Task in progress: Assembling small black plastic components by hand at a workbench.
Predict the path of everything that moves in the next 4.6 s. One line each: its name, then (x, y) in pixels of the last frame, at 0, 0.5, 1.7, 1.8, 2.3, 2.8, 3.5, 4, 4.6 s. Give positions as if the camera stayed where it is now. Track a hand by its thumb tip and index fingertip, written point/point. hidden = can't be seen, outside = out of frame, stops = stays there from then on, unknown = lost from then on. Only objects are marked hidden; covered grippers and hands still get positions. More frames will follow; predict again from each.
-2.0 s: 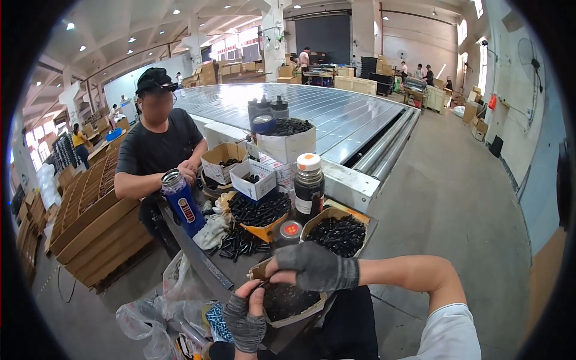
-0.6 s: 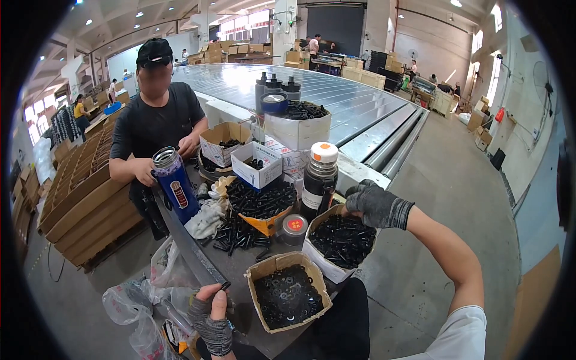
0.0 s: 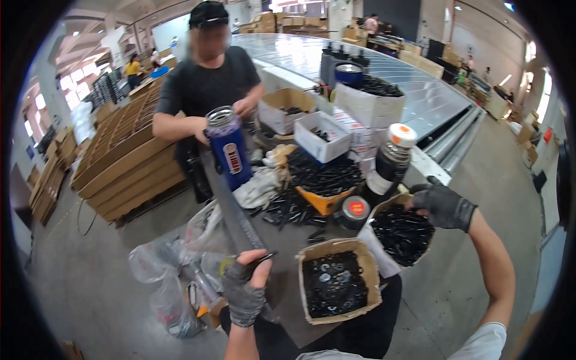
bunch of black bolts: hidden hidden hidden hidden (283, 271) (291, 281) (302, 281) (302, 276) (296, 262)
left hand: (265, 263)/(262, 253) (256, 228)/(257, 223) (264, 231)/(265, 220) (262, 229)/(264, 219) (284, 278)/(284, 266) (298, 285)/(294, 275) (300, 283)/(298, 276) (299, 280)/(296, 274) (291, 269)/(286, 260)
right hand: (421, 215)/(409, 209) (384, 248)/(369, 243) (316, 304)/(302, 283) (318, 293)/(304, 280) (332, 276)/(314, 272) (328, 275)/(313, 269) (318, 274)/(312, 271) (320, 271)/(314, 265) (315, 269)/(308, 259)

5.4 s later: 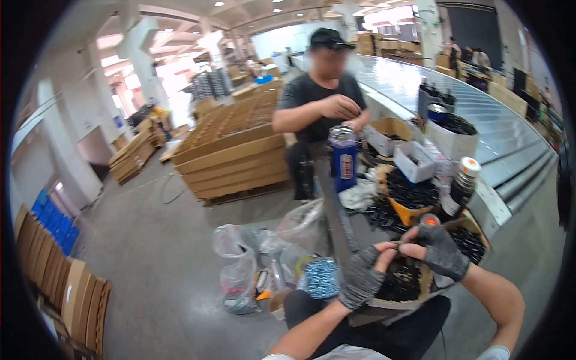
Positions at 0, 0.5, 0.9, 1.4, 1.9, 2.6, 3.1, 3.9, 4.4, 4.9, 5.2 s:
bunch of black bolts: (395, 245) (382, 253) (382, 263) (380, 261) (350, 262) (350, 265) (355, 266) (383, 269) (384, 266) (379, 260) (382, 259)
left hand: (390, 252)/(391, 242) (378, 257)/(381, 246) (375, 267)/(374, 259) (373, 265)/(373, 259) (348, 265)/(346, 260) (346, 269)/(345, 265) (353, 269)/(352, 264) (379, 272)/(377, 264) (379, 267)/(379, 260) (372, 260)/(376, 257) (376, 261)/(379, 258)
right hand: (403, 248)/(401, 245) (412, 246)/(397, 242) (410, 258)/(396, 243) (416, 261)/(397, 243) (402, 289)/(398, 276) (393, 282)/(392, 275) (398, 273)/(392, 270) (401, 262)/(395, 258) (394, 256)/(389, 252) (394, 251)/(385, 250) (390, 249)/(385, 250)

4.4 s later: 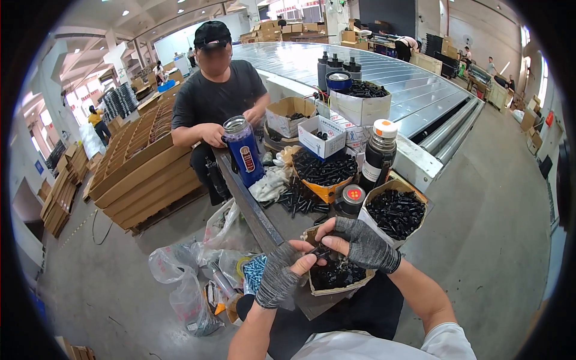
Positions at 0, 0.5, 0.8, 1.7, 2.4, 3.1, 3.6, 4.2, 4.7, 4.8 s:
bunch of black bolts: (320, 253) (312, 249) (314, 247) (307, 250) hidden hidden hidden hidden hidden hidden
left hand: (314, 256)/(312, 248) (303, 252)/(307, 246) (308, 252)/(311, 247) (308, 256)/(300, 247) (284, 253)/(283, 245) (283, 233)/(282, 227) (293, 213)/(286, 202) (294, 218)/(290, 211) (292, 216)/(289, 210) (288, 216)/(287, 210)
right hand: (326, 241)/(319, 238) (324, 237)/(314, 238) (320, 236)/(314, 237) (320, 250)/(313, 242) (396, 197)/(392, 191) (412, 213)/(399, 203) (354, 268)/(340, 253) (328, 273)/(319, 265) (334, 261)/(327, 260) (335, 261)/(328, 260)

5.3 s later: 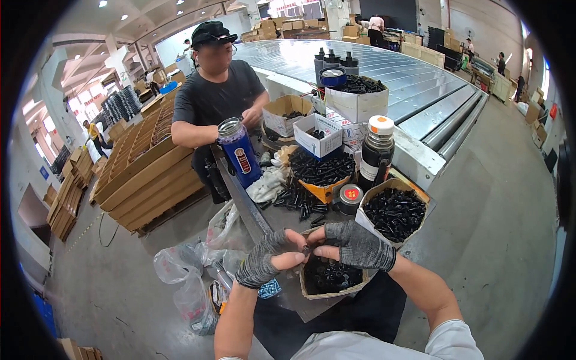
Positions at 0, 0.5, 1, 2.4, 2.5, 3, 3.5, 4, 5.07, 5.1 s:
bunch of black bolts: (307, 251) (305, 245) (309, 243) (300, 241) (297, 242) (307, 237) (304, 236) (300, 237) (306, 233) (306, 233)
left hand: (300, 256)/(302, 247) (305, 254)/(307, 248) (307, 251)/(311, 237) (298, 247)/(293, 235) (296, 248)/(292, 237) (303, 248)/(298, 237) (301, 244)/(297, 235) (296, 245)/(292, 237) (304, 244)/(303, 237) (304, 244)/(303, 238)
right hand: (319, 252)/(312, 242) (325, 255)/(320, 245) (324, 256)/(318, 246) (333, 242)/(327, 234) (334, 240)/(327, 234) (327, 240)/(321, 233) (321, 241)/(316, 234) (331, 237)/(323, 228) (314, 223)/(308, 210) (313, 222)/(307, 209)

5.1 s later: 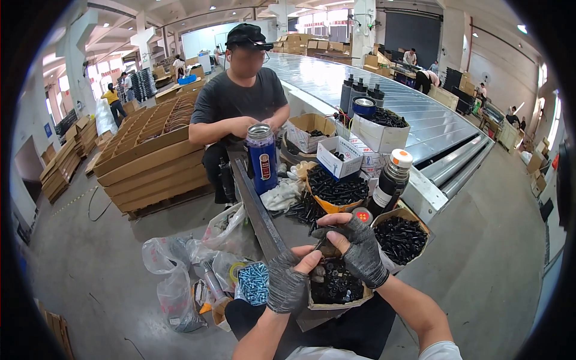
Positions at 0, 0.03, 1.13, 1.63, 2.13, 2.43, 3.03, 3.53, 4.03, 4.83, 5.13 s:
bunch of black bolts: (320, 244) (319, 244) (294, 252) (303, 256) (318, 261) (321, 259) (323, 252) (326, 254) (313, 244) (307, 241) (301, 247)
left hand: (317, 254)/(315, 248) (316, 253)/(315, 248) (289, 258)/(292, 253) (298, 261)/(299, 256) (312, 265)/(314, 261) (314, 265)/(313, 259) (317, 261)/(316, 257) (321, 261)/(321, 257) (308, 254)/(308, 248) (306, 252)/(307, 245) (302, 255)/(300, 249)
right hand: (329, 235)/(326, 222) (329, 234)/(325, 221) (331, 282)/(327, 274) (335, 272)/(330, 267) (344, 257)/(338, 250) (342, 249)/(337, 245) (335, 250)/(330, 243) (334, 246)/(329, 240) (334, 252)/(330, 249) (328, 256)/(327, 250) (322, 259)/(319, 250)

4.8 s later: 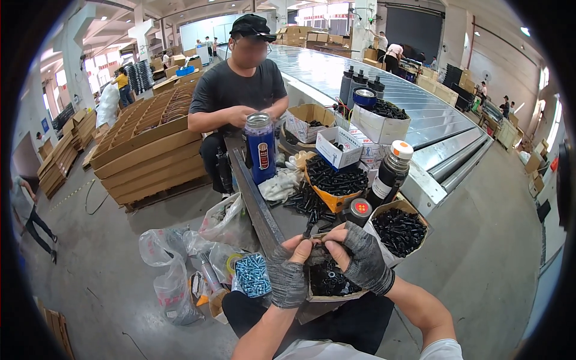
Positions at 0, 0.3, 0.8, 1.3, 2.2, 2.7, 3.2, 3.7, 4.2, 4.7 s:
bunch of black bolts: (308, 231) (302, 237) (317, 250) hidden hidden hidden hidden hidden hidden hidden
bunch of black bolts: hidden hidden hidden hidden hidden hidden (301, 218) (306, 223) (325, 231) (328, 233)
left hand: (307, 242)/(308, 235) (302, 245)/(301, 239) (315, 255)/(309, 238) (294, 250)/(295, 241) (300, 224)/(302, 218) (308, 225)/(305, 210) (299, 225)/(300, 215) (307, 226)/(310, 215) (321, 233)/(325, 216) (324, 235)/(322, 218)
right hand: (330, 246)/(329, 240) (323, 250)/(321, 240) (330, 254)/(320, 242) (401, 211)/(397, 204) (422, 211)/(411, 201) (351, 286)/(339, 275) (345, 264)/(340, 253) (338, 231)/(336, 223) (331, 238)/(326, 227) (332, 242)/(333, 230)

